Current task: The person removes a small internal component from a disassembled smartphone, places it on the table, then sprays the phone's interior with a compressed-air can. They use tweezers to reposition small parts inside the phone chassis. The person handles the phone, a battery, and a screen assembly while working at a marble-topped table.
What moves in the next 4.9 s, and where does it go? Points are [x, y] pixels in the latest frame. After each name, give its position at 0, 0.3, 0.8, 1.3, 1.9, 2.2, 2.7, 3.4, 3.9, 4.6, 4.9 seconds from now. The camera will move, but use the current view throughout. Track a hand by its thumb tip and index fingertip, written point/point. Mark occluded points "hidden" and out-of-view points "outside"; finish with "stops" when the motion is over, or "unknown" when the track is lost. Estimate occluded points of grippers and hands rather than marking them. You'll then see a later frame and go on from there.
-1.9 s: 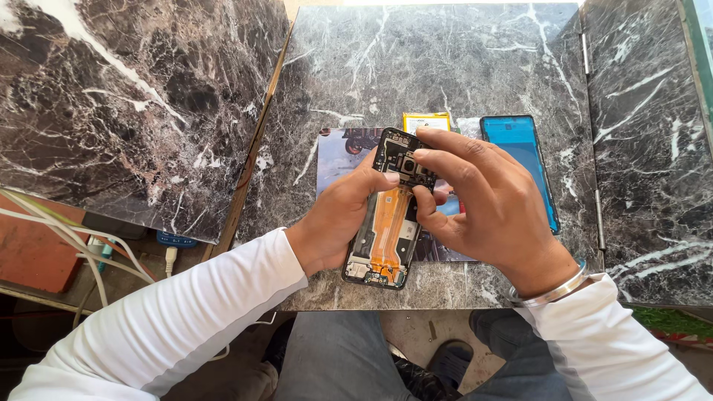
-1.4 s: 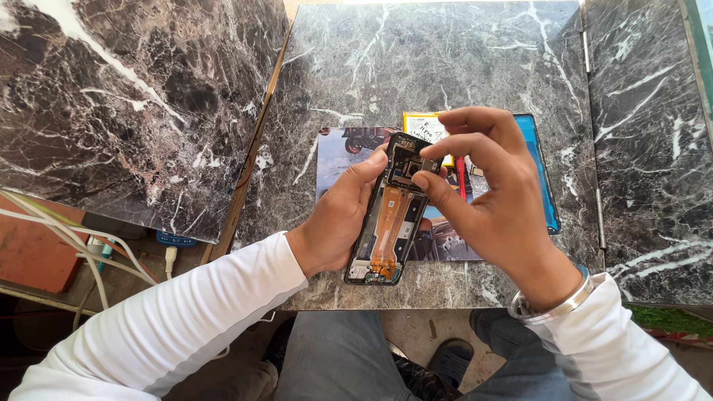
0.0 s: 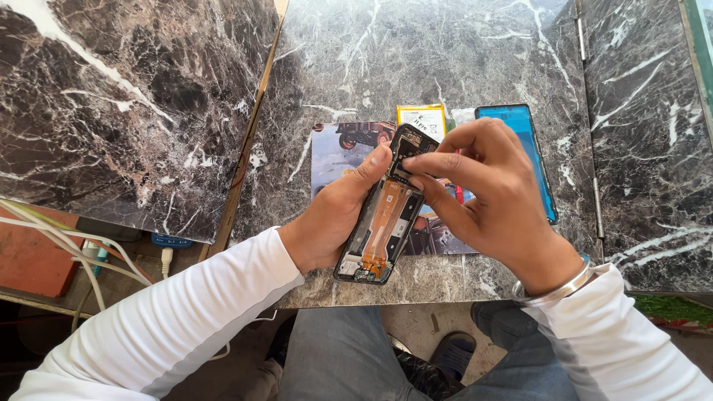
open smartphone chassis with orange ribbon cable: [387, 206] [387, 205] [387, 205] [389, 211] [387, 206] [396, 206] [401, 212] [404, 211] [404, 213] [396, 201] [396, 196]
small black phone motherboard: [411, 157] [411, 156] [411, 157] [413, 163] [411, 157] [417, 158] [421, 159] [421, 159] [419, 159] [419, 146] [421, 144]
left hand: [379, 147]/[423, 161] [376, 145]/[422, 162] [376, 147]/[422, 157] [387, 155]/[424, 147] [381, 149]/[423, 147] [380, 147]/[424, 141] [389, 153]/[425, 138] [395, 155]/[425, 142] [395, 160]/[424, 143] [377, 137]/[432, 153] [373, 134]/[435, 149]
right hand: [417, 183]/[413, 162] [419, 178]/[420, 152] [412, 184]/[416, 154] [416, 186]/[422, 162] [417, 182]/[437, 158] [435, 164]/[449, 153] [415, 178]/[440, 131] [426, 171]/[433, 143] [422, 173]/[431, 154] [446, 169]/[450, 142] [440, 169]/[462, 167]

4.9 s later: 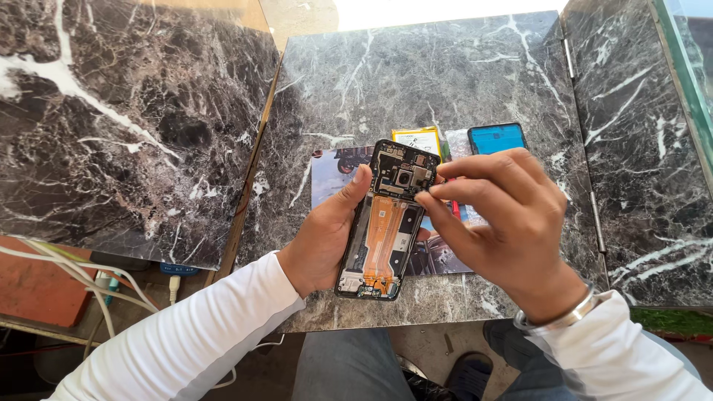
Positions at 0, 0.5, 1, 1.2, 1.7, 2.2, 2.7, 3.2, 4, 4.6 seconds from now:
open smartphone chassis with orange ribbon cable: [385, 221] [386, 220] [389, 224] [391, 227] [392, 233] [392, 235] [391, 242] [390, 235] stops
small black phone motherboard: [403, 173] [400, 173] [400, 178] [401, 183] [405, 188] [404, 190] [407, 194] [409, 186] stops
left hand: [360, 164]/[421, 175] [367, 170]/[411, 167] [394, 206]/[405, 166] [397, 211]/[403, 160] [396, 214]/[394, 160] [388, 216]/[396, 163] [385, 210]/[402, 166] [378, 195]/[411, 163] [376, 205]/[409, 160] [379, 204]/[414, 162]
right hand: [423, 195]/[443, 192] [410, 201]/[431, 193] [409, 203]/[424, 196] [409, 204]/[416, 186] [404, 209]/[409, 178] [399, 206]/[407, 178] [403, 207]/[415, 177] [405, 204]/[428, 164] [437, 220]/[438, 194] [428, 223]/[427, 194]

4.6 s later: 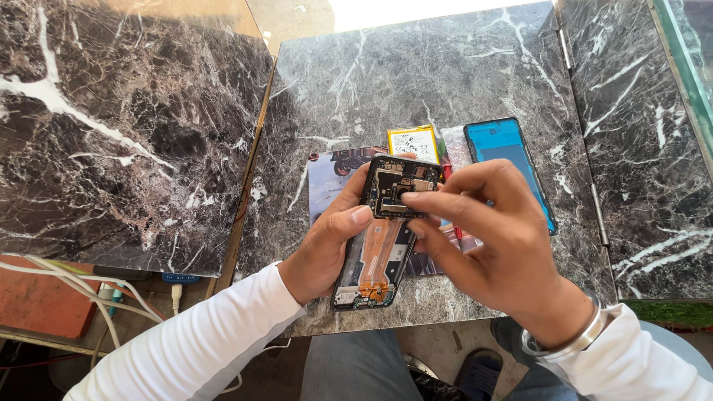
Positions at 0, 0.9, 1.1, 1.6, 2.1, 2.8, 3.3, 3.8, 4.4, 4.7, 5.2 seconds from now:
open smartphone chassis with orange ribbon cable: [383, 235] [402, 235] [401, 237] [393, 237] [386, 232] [405, 238] [394, 230] [382, 212] [375, 210] [368, 197] [366, 198]
small black phone motherboard: [402, 188] [408, 190] [408, 192] [413, 192] [406, 185] [417, 185] [413, 197] [476, 159] [523, 124] [602, 105] [545, 126]
left hand: [367, 209]/[404, 163] [392, 223]/[410, 153] [392, 230]/[411, 158] [382, 225]/[403, 159] [380, 215]/[400, 154] [403, 234]/[415, 150] [390, 209]/[396, 135] [346, 171]/[395, 138] [331, 170]/[394, 139] [342, 166]/[368, 120] [366, 186]/[376, 145]
right hand: [419, 225]/[416, 196] [444, 191]/[441, 174] [447, 186]/[441, 178] [449, 183]/[451, 182] [424, 216]/[433, 173] [418, 220]/[440, 165] [407, 237]/[434, 170] [481, 193]/[506, 132] [571, 128]/[515, 134] [663, 107]/[606, 115] [601, 121]/[546, 135]

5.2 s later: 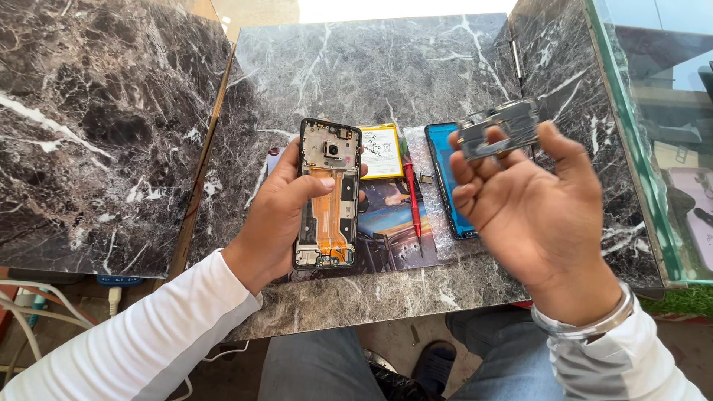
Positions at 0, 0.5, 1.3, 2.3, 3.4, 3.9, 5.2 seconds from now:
open smartphone chassis with orange ribbon cable: [328, 195] [328, 197] [328, 198] [352, 204] [335, 199] [331, 201] [314, 246]
small black phone motherboard: [499, 129] [474, 141] [386, 149] hidden [380, 149] stops
tiny thin flex connector: hidden hidden hidden [367, 190] [394, 175] [416, 191] hidden
left hand: [328, 182]/[338, 141] [327, 189]/[334, 143] [313, 176]/[315, 138] [311, 206]/[324, 131] [300, 185]/[301, 126] [311, 184]/[281, 131] [235, 312]/[144, 227]
right hand: [548, 127]/[500, 137] [521, 135]/[471, 143] [363, 175]/[395, 135] [363, 201]/[371, 176] [388, 185]/[399, 162] [410, 201]/[424, 178] [320, 315]/[326, 296]

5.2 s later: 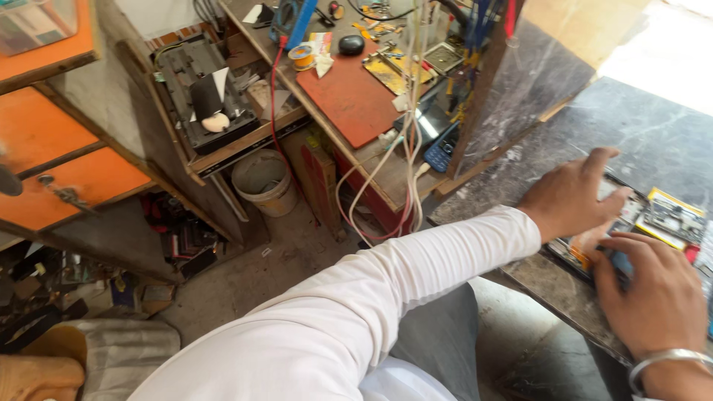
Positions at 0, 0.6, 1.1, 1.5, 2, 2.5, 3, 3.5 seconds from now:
left hand: [657, 181]/[638, 118] [648, 175]/[639, 126] [634, 180]/[638, 139] [661, 193]/[678, 170] [641, 219]/[642, 201] [648, 224]/[653, 202] outside outside
right hand: [599, 256]/[613, 249] [621, 251]/[632, 238] outside outside outside unknown

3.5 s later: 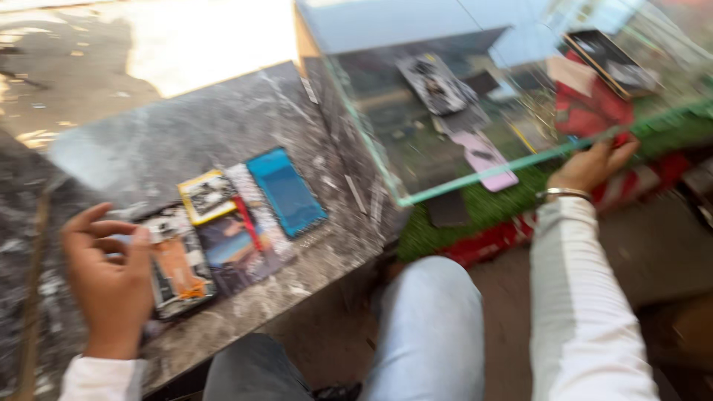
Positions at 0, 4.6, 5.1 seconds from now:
bunch of blue, pink and white hand tools: hidden [632, 124] [667, 130]
right hand: [641, 99]/[650, 90] [635, 100]/[639, 100] [673, 111]/[692, 107]

